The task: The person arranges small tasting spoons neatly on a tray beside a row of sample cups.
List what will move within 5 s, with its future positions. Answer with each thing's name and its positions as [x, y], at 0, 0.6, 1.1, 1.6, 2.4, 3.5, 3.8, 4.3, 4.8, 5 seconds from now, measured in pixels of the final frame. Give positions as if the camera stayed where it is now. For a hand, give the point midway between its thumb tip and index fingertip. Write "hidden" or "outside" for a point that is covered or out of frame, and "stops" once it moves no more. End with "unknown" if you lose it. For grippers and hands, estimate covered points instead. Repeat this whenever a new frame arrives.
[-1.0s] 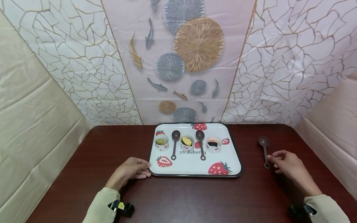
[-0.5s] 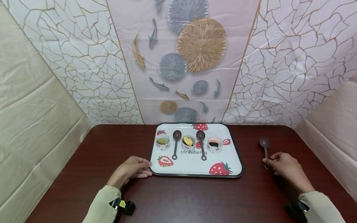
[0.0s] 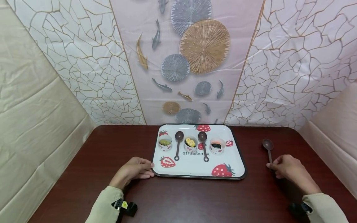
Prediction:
brown plastic tasting spoon: [269, 152] [269, 152] [269, 149] [269, 142] [256, 134] [236, 137] [233, 139] [231, 141] [228, 142] [228, 143]
right hand: [272, 165] [271, 163] [271, 159] [269, 155] [259, 148] [242, 152] [241, 154] [238, 155] stops

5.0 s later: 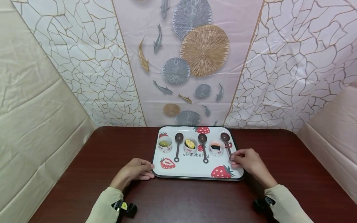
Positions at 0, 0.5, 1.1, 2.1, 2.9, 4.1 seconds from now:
right hand: [235, 157] [234, 159] [232, 159] [233, 158] [231, 159] [243, 162]

